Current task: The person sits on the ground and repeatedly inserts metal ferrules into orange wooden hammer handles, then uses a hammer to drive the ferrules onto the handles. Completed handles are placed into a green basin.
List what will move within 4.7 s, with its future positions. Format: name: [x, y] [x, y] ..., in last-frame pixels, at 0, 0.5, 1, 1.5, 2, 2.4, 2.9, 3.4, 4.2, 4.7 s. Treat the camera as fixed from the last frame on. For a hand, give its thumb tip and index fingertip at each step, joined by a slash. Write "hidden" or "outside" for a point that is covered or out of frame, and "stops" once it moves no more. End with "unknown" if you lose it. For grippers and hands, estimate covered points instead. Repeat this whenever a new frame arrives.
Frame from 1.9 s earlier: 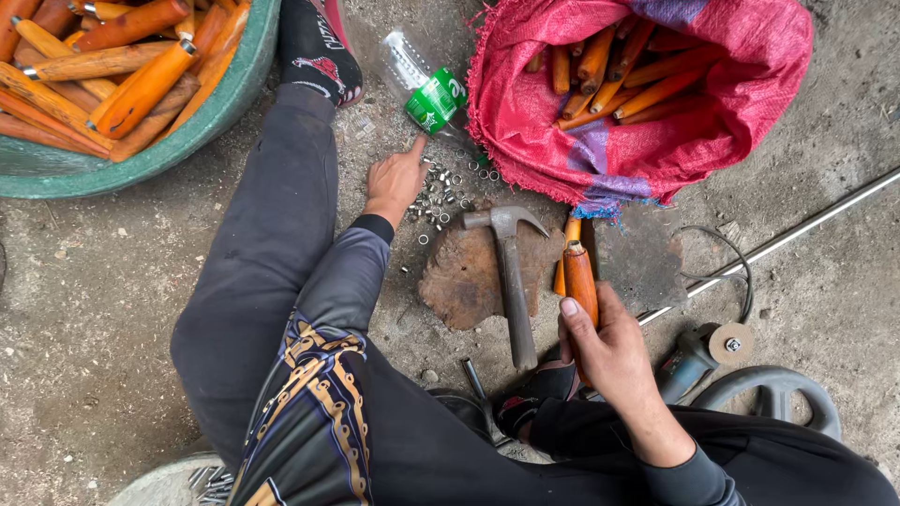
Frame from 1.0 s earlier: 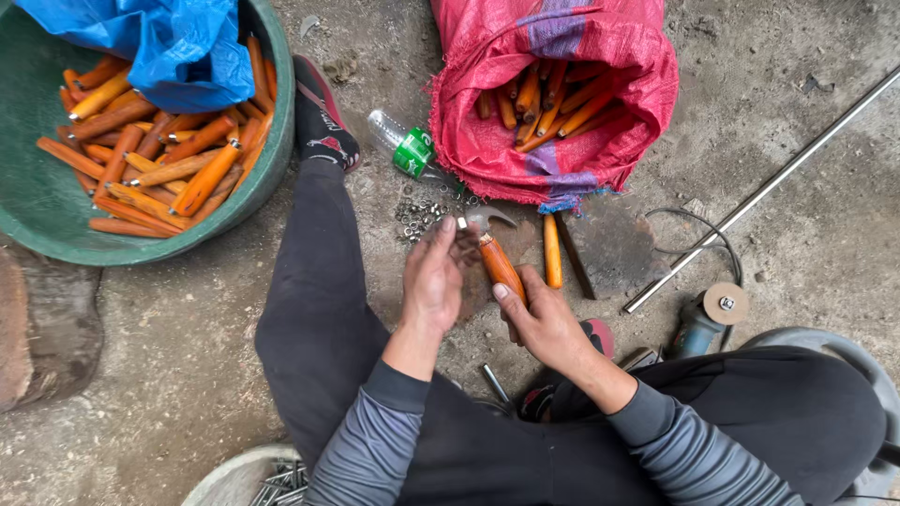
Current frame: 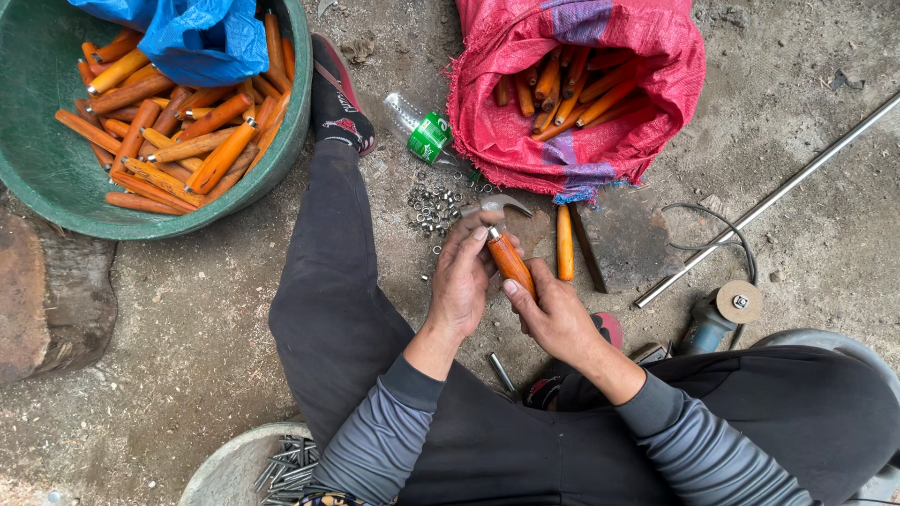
claw hammer: [499, 225] [499, 225] [543, 225] [525, 249] [528, 255] [566, 242] [546, 254] [572, 233] [585, 245] [548, 261]
reddish-orange wooden handle: [510, 264] [490, 253] [489, 213] [499, 214] [510, 214] [518, 214] [512, 213] [507, 213] [511, 214] hidden
small metal ferrule: [494, 233] [479, 210] [484, 204] [496, 205] [509, 206] [518, 207] [514, 190] [509, 172] [517, 208] hidden
left hand: [480, 232]/[496, 224] [489, 233]/[496, 216] [510, 209]/[498, 213] [530, 215]/[514, 197] [529, 220]/[526, 199] [532, 216]/[529, 199] [532, 218]/[532, 203] [525, 206]/[502, 184] [528, 225]/[518, 222] [532, 231]/[534, 211]
right hand: [506, 285]/[514, 274] [505, 257]/[510, 231] [538, 246]/[549, 259] [544, 289]/[572, 281] [545, 285]/[578, 281] [567, 295]/[593, 284] [553, 295]/[584, 290] [574, 272]/[588, 286] [582, 296]/[599, 296] [552, 298]/[582, 297]

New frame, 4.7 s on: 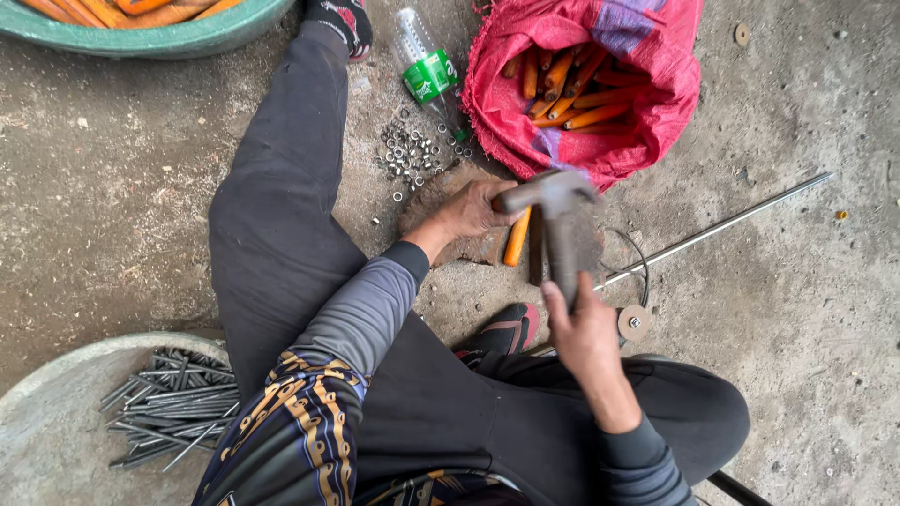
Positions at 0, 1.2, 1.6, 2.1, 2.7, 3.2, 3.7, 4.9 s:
claw hammer: [561, 246] [529, 233] [494, 231] [486, 246] stops
reddish-orange wooden handle: hidden [501, 202] [428, 138] outside stops
small metal ferrule: hidden [530, 142] [380, 91] hidden hidden hidden hidden hidden
left hand: [521, 221]/[519, 205] [525, 162]/[533, 165] [396, 86]/[408, 89] [388, 113]/[389, 112] [398, 156]/[398, 147] [403, 150]/[396, 137] [404, 146]/[394, 132] [499, 193]/[510, 201]
right hand: [540, 283]/[560, 290] [518, 243]/[511, 264] [486, 261]/[506, 254] [507, 247]/[518, 251] [552, 177]/[552, 180] [565, 163]/[568, 163] [539, 140]/[561, 139] [497, 277]/[500, 274]

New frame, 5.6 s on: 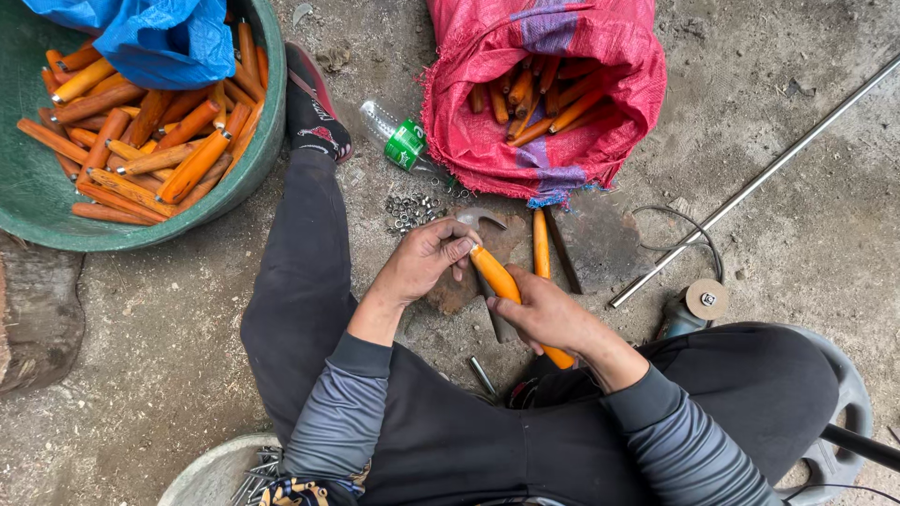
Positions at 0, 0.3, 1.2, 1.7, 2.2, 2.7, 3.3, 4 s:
claw hammer: [485, 274] [485, 274] [537, 222] [502, 254] [506, 247] [503, 242] [531, 226] [542, 232]
bright orange wooden handle: [517, 302] [509, 295] [471, 213] hidden hidden hidden [481, 211] [462, 222]
small metal ferrule: [472, 246] [475, 236] [472, 206] hidden hidden hidden hidden [470, 176]
left hand: [469, 244]/[479, 244] [471, 234]/[479, 224] [496, 206]/[477, 219] [497, 216]/[494, 195] [494, 219]/[497, 196] [498, 220]/[499, 196] [500, 216]/[503, 197] [480, 192]/[479, 183]
right hand: [488, 304]/[492, 292] [479, 291]/[483, 276] [525, 237]/[539, 251] [496, 283]/[526, 270] [501, 276]/[528, 269] [501, 274]/[531, 263] [521, 272]/[550, 266] [528, 253]/[538, 264]

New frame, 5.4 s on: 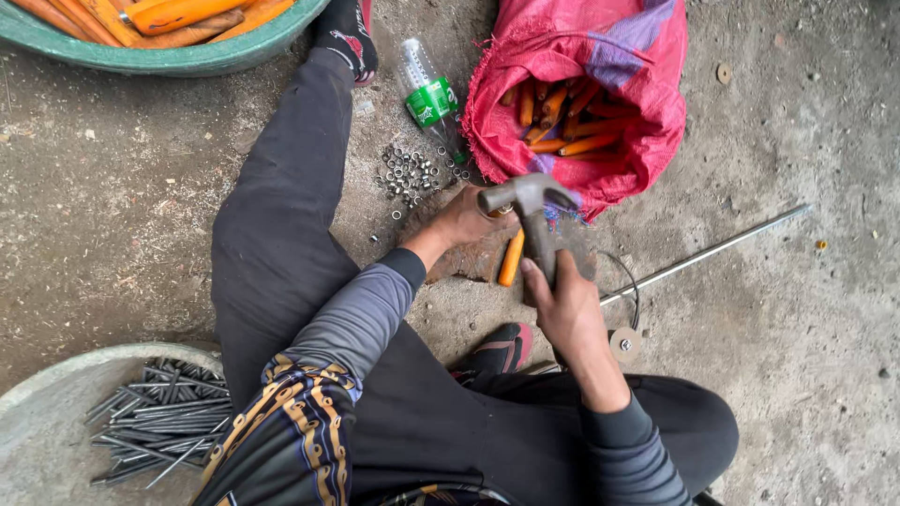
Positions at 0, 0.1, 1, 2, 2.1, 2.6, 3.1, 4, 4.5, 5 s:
claw hammer: [539, 239] [560, 234] [597, 263] [580, 249] [568, 245] [527, 252] [536, 240] [537, 267] [485, 268] [481, 270]
bright orange wooden handle: [498, 208] [499, 208] [518, 209] [500, 206] [495, 211] hidden hidden [519, 210] [517, 220] [423, 187]
small metal ferrule: hidden hidden [524, 147] [495, 203] hidden hidden hidden [515, 147] [504, 152] [377, 144]
left hand: [516, 222]/[517, 203] [517, 221]/[512, 214] [518, 175]/[523, 166] [509, 220]/[507, 214] [505, 222]/[503, 216] [492, 230]/[488, 221] [491, 226]/[487, 219] [503, 163]/[516, 174] [480, 151]/[517, 172] [378, 150]/[394, 155]
right hand: [527, 267]/[552, 275] [544, 268]/[564, 281] [567, 264]/[557, 280] [546, 269]/[548, 279] [535, 271]/[542, 267] [502, 275]/[524, 282] [509, 272]/[530, 278] [515, 265]/[504, 285] [455, 262]/[477, 264] [465, 282]/[482, 282]

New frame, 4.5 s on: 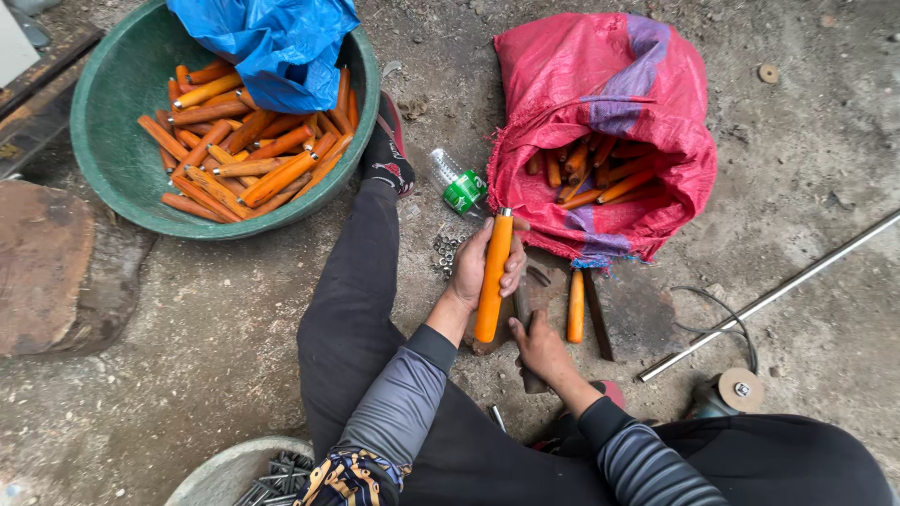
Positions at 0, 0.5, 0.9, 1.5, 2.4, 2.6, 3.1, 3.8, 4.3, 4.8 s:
bright orange wooden handle: [494, 278] [444, 258] [249, 132] hidden hidden hidden [248, 142] stops
small metal ferrule: [505, 212] [419, 226] hidden hidden hidden hidden hidden hidden hidden hidden
red woven sack with purple stripe: [603, 136] [603, 136] [603, 136] [603, 136] [608, 139] [624, 130] [639, 140] [612, 164] [600, 144] [634, 145]
left hand: [483, 217]/[522, 226] [421, 230]/[435, 230] [326, 195]/[346, 194] [473, 229]/[446, 202] [587, 136]/[596, 139] [552, 229]/[557, 233] [579, 137]/[587, 98] [576, 197]/[587, 137] [560, 104]/[550, 104] [580, 133]/[569, 79]
right hand: [507, 313]/[532, 311] [521, 331]/[542, 327] [524, 312]/[539, 313] [612, 215]/[615, 215] [675, 142]/[658, 149] [648, 191]/[629, 189] [681, 144]/[664, 145] [623, 205]/[656, 163] [636, 204]/[644, 186] [596, 186]/[599, 186]

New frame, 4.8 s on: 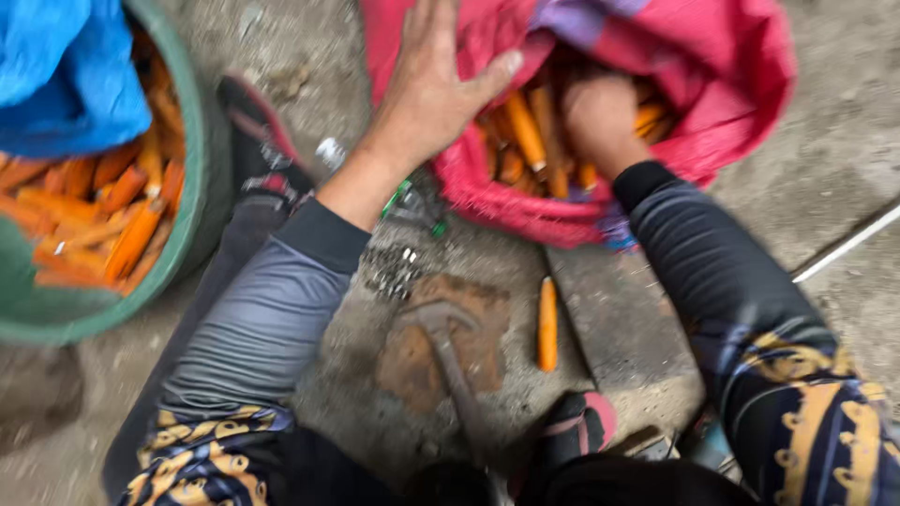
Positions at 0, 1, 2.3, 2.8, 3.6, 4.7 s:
claw hammer: [453, 368] [453, 368] [453, 368] [453, 368] [516, 328] [481, 400]
red woven sack with purple stripe: [584, 98] [570, 120] [570, 120] [570, 120] hidden hidden
yellow-orange wooden handle: hidden [552, 457] [501, 441] [496, 421] [435, 301] [486, 288]
small metal ferrule: hidden hidden [457, 395] [459, 397] [434, 294] hidden
left hand: [499, 79]/outside [447, 229]/[455, 214] [450, 406]/[457, 378] [456, 423]/[464, 377] [457, 293]/[449, 301] [510, 290]/[495, 254]
right hand: [571, 103]/[577, 101] [520, 418]/[527, 368] [476, 462]/[484, 402] [469, 440]/[491, 389] [504, 332]/[523, 337] [486, 414]/[527, 405]

